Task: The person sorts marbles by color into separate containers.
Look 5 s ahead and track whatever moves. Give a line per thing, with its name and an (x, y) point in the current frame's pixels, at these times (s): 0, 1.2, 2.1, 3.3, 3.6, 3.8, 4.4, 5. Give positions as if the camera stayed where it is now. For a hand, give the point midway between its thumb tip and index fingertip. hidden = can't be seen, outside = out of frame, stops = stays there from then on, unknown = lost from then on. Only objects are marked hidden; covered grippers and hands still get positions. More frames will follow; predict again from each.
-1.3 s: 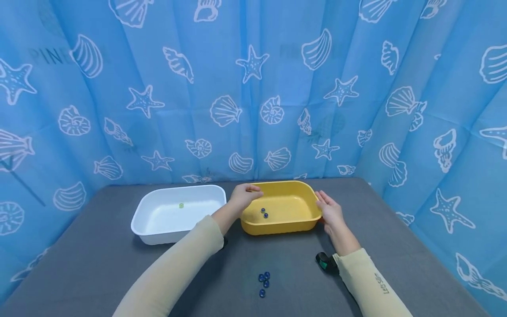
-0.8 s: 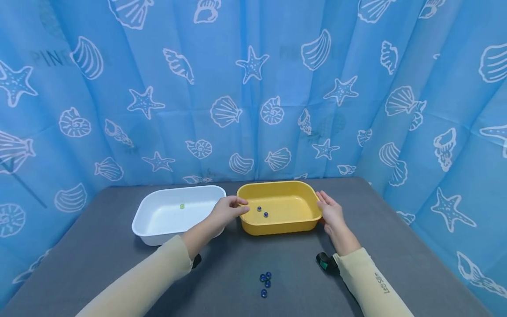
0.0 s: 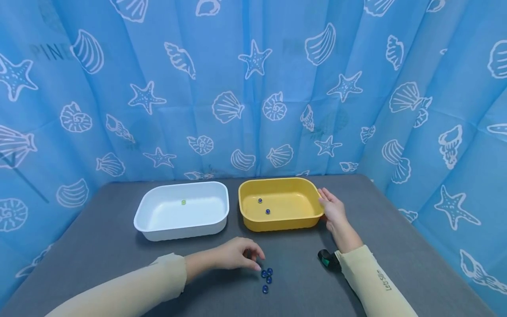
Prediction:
blue glass marble: (264, 274) (263, 271) (257, 232) (267, 201) hidden hidden hidden hidden
left hand: (269, 263) (271, 272) (266, 235) (277, 203) unknown

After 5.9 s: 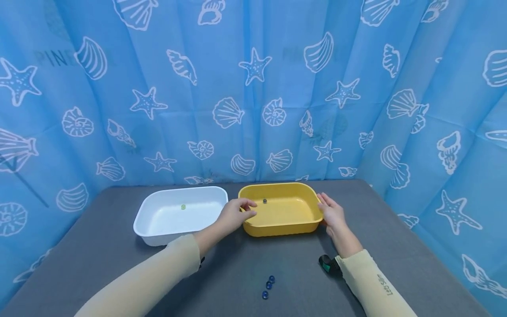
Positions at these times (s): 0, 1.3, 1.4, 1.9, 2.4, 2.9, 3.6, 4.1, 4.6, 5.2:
blue glass marble: (265, 295) (265, 295) (265, 295) (265, 295) (264, 294) (258, 282) (259, 240) (257, 212) (263, 202) (272, 211)
left hand: (264, 211) (271, 284) (271, 285) (273, 290) (273, 294) (268, 282) (268, 242) (267, 214) (272, 204) (280, 213)

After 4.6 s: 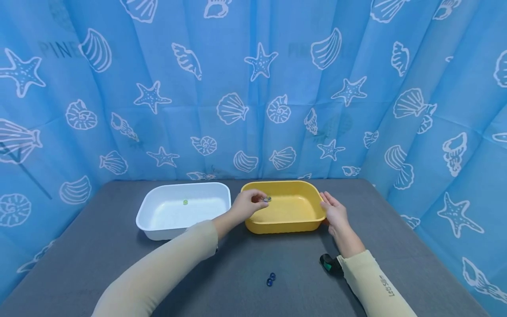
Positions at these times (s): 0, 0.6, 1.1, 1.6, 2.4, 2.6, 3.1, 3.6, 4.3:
blue glass marble: (265, 200) (274, 209) hidden hidden hidden (266, 209) (266, 209) hidden hidden
left hand: (275, 202) (283, 211) unknown

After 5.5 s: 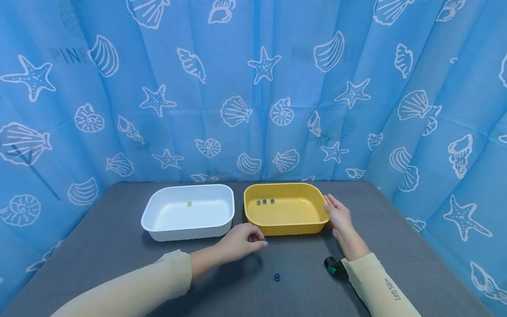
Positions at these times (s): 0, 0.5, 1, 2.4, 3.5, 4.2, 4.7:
blue glass marble: (264, 241) (264, 216) (268, 200) hidden hidden hidden hidden
left hand: (273, 244) (273, 219) (276, 203) (285, 216) (289, 239) (284, 274) (285, 278)

